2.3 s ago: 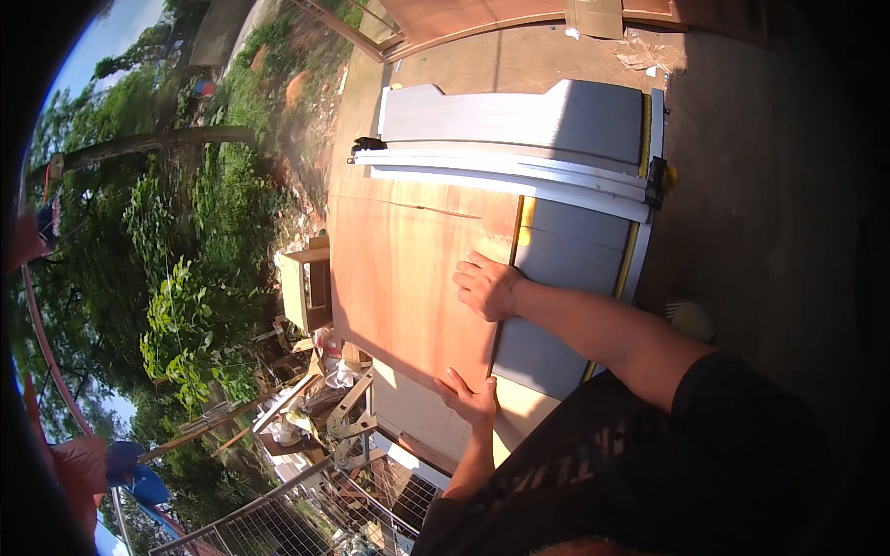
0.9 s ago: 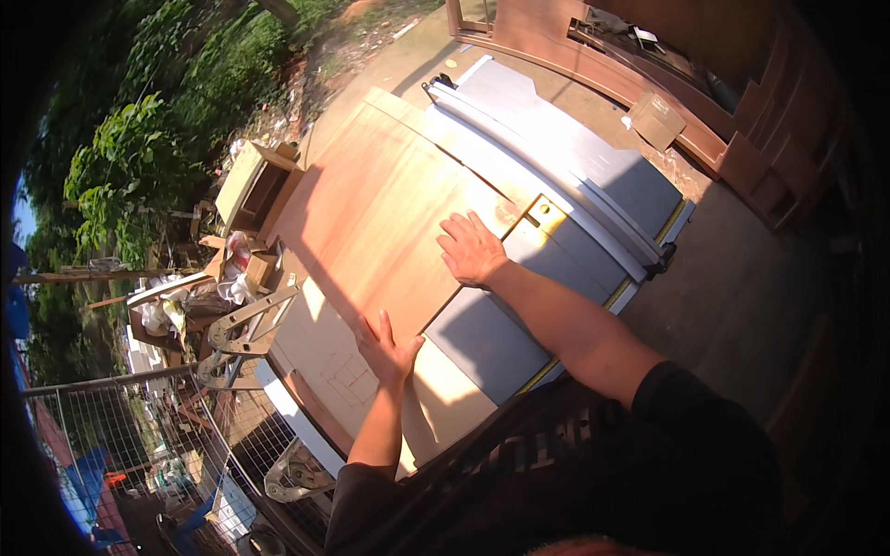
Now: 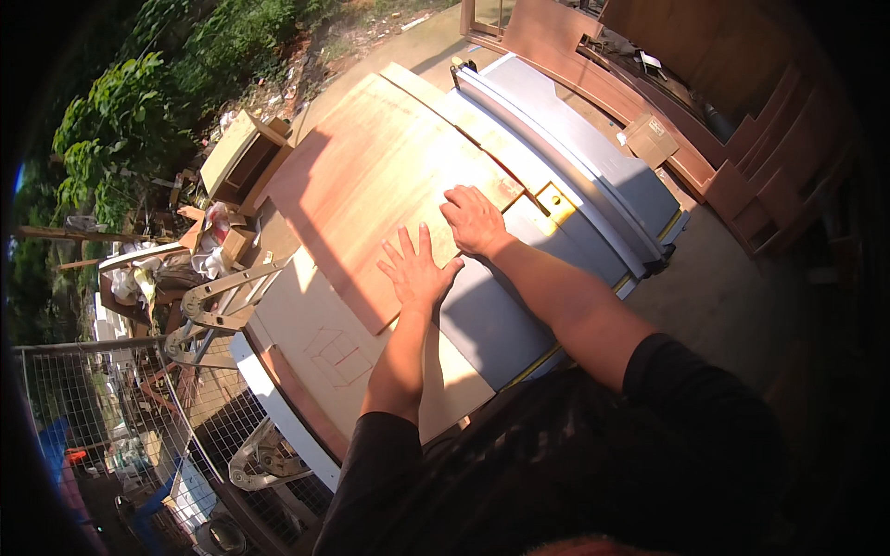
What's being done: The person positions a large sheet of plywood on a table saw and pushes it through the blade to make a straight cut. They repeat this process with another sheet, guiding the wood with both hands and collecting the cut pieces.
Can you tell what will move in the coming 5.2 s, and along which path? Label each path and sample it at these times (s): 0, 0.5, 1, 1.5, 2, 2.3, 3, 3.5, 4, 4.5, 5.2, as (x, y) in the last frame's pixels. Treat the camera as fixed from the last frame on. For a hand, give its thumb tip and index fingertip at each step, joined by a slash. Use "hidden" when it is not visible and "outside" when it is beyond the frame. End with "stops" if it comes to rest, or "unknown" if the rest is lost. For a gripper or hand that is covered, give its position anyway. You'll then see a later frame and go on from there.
narrow plywood strip: (476, 125) (476, 125) (476, 125) (479, 130) (473, 127) (472, 125) (467, 119) (460, 114) (459, 111) (446, 102) (425, 90)
right hand: (453, 217)/(450, 212) (484, 257)/(478, 253) (625, 233)/(626, 228) (577, 188)/(564, 179) (565, 187)/(566, 184) (565, 184)/(563, 181) (559, 182)/(551, 175) (550, 170)/(542, 165) (542, 165)/(534, 158) (522, 145)/(514, 143) (494, 124)/(487, 122)

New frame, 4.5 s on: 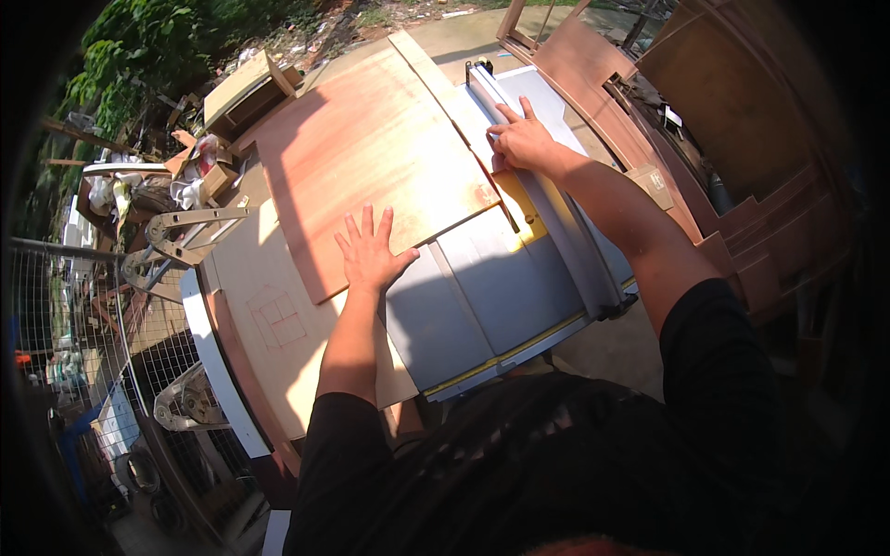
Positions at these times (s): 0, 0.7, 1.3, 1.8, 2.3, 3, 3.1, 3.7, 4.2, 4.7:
large plywood sheet: hidden hidden hidden hidden (367, 168) (364, 165) (359, 166) (351, 170) (343, 181) (356, 167)
narrow plywood strip: (449, 96) (433, 80) (421, 74) (438, 92) (439, 95) outside (278, 13) (263, 348) (254, 343) (254, 343)
right hand: (511, 158)/(504, 154) (491, 130)/(484, 127) (473, 104)/(454, 104) (471, 104)/(462, 101) (460, 82)/(453, 85) outside outside (271, 428)/(265, 423) (369, 270)/(364, 247) (386, 259)/(393, 234)

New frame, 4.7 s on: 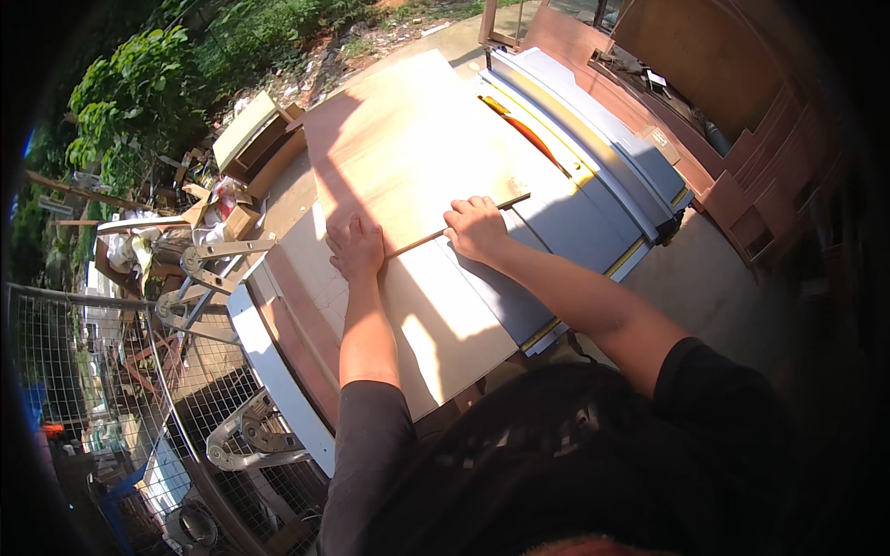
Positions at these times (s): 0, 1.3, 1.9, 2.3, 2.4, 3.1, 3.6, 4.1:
large plywood sheet: (409, 153) (480, 288) (496, 301) (542, 327) (545, 325) (568, 312) (574, 311) (565, 312)
left hand: (376, 227)/(351, 216) (462, 383)/(414, 378) (458, 358)/(409, 345) (487, 377)/(437, 368) (485, 359)/(433, 349) (506, 318)/(453, 307) (503, 317)/(449, 304) (503, 315)/(446, 298)
right hand: (453, 234)/(456, 209) (577, 331)/(598, 293) (599, 328)/(589, 321) (635, 366)/(616, 360) (637, 368)/(618, 362) (661, 350)/(643, 344) (665, 355)/(651, 344) (613, 408)/(610, 416)

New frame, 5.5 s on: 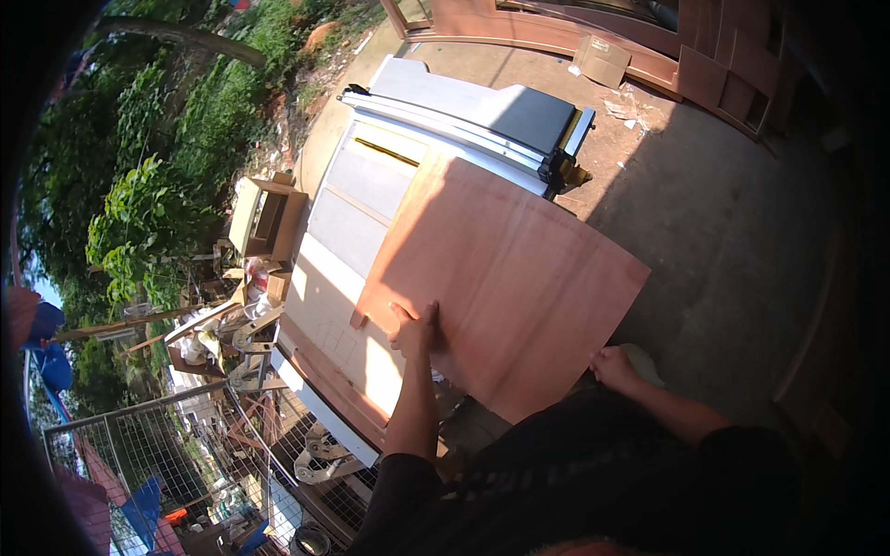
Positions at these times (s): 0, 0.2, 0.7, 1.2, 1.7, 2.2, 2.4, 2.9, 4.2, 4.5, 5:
large plywood sheet: (496, 281) (494, 280) (491, 276) (486, 274) (477, 270) (466, 264) (461, 260) (449, 255) (438, 246) stops
left hand: (436, 305)/(390, 304) (435, 304)/(390, 303) (431, 300)/(387, 300) (426, 296)/(381, 296) (418, 291)/(374, 291) (409, 282)/(366, 282) (404, 278)/(362, 279) (393, 270)/(354, 271) (388, 266)/(350, 275) stops
right hand: (590, 354)/(594, 370) (589, 353)/(592, 369) (584, 350)/(587, 365) (579, 347)/(583, 362) (571, 340)/(574, 354) (560, 330)/(564, 344) (554, 324)/(557, 339) (541, 313)/(545, 329) (529, 298)/(534, 315) stops

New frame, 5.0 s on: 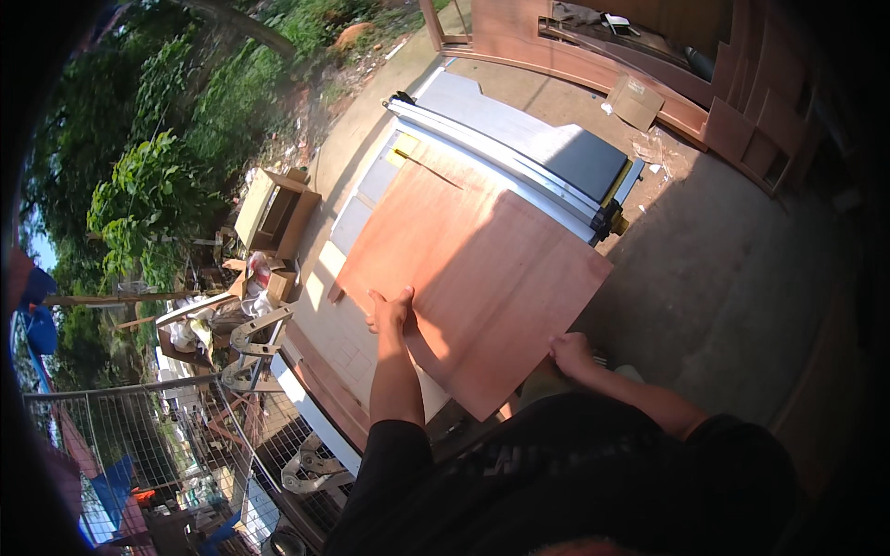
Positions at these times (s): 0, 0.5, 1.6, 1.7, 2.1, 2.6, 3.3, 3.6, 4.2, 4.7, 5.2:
large plywood sheet: (467, 274) (465, 271) (449, 256) (448, 258) (442, 261) (435, 261) (429, 253) (423, 250) (416, 246) (418, 240) (420, 238)
left hand: (412, 290)/(366, 293) (410, 287)/(364, 289) (393, 272)/(351, 275) (392, 271)/(349, 275) (402, 298)/(364, 297) (419, 327)/(382, 323) (414, 317)/(377, 312) (407, 310)/(374, 308) (402, 301)/(369, 299) (408, 297)/(368, 298) (458, 345)/(413, 317)
right hand: (550, 339)/(553, 354) (547, 335)/(549, 351) (527, 319)/(529, 335) (524, 317)/(527, 334) (518, 315)/(518, 332) (510, 306)/(513, 319) (506, 296)/(509, 309) (505, 292)/(504, 304) (499, 283)/(494, 289) (462, 288)/(464, 274) (472, 282)/(466, 272)

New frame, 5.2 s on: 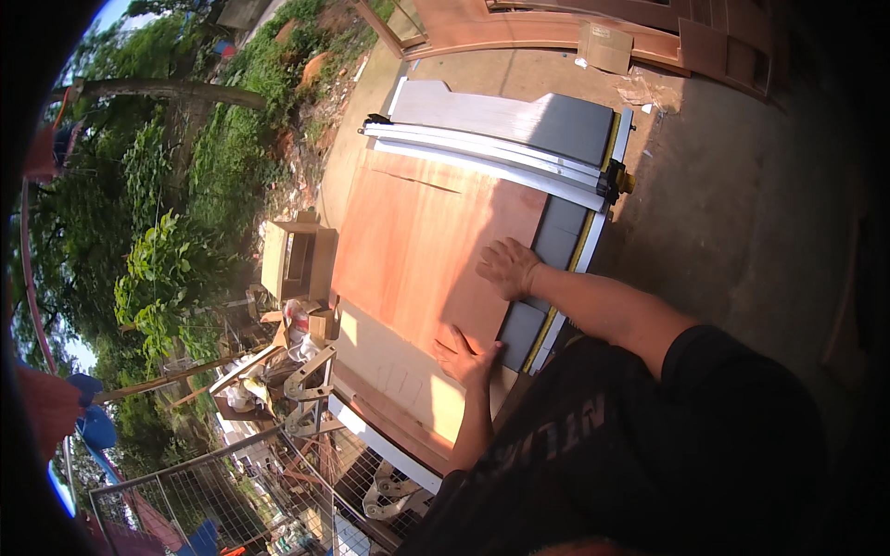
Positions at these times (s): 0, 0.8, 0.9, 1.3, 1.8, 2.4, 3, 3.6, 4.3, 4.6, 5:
large plywood sheet: (434, 250) (414, 243) (413, 243) (404, 249) (403, 247) (403, 242) (394, 239) (378, 238) stops
narrow plywood strip: hidden hidden hidden hidden hidden hidden hidden (396, 163) (383, 161) (378, 158) (375, 158)
left hand: (500, 344)/(450, 328) (475, 332)/(430, 315) (473, 331)/(428, 314) (477, 298)/(431, 277) (485, 274)/(438, 263) (484, 274)/(436, 262) (471, 271)/(424, 259) (454, 262)/(409, 251) stops
right hand: (496, 279)/(488, 271) (467, 264)/(460, 258) (467, 265)/(461, 259) (459, 259)/(456, 254) (504, 161)/(489, 146) (516, 175)/(461, 160) (498, 169)/(449, 159) (479, 164)/(433, 156) (462, 156)/(418, 152) (456, 155)/(412, 152) (451, 153)/(407, 149)

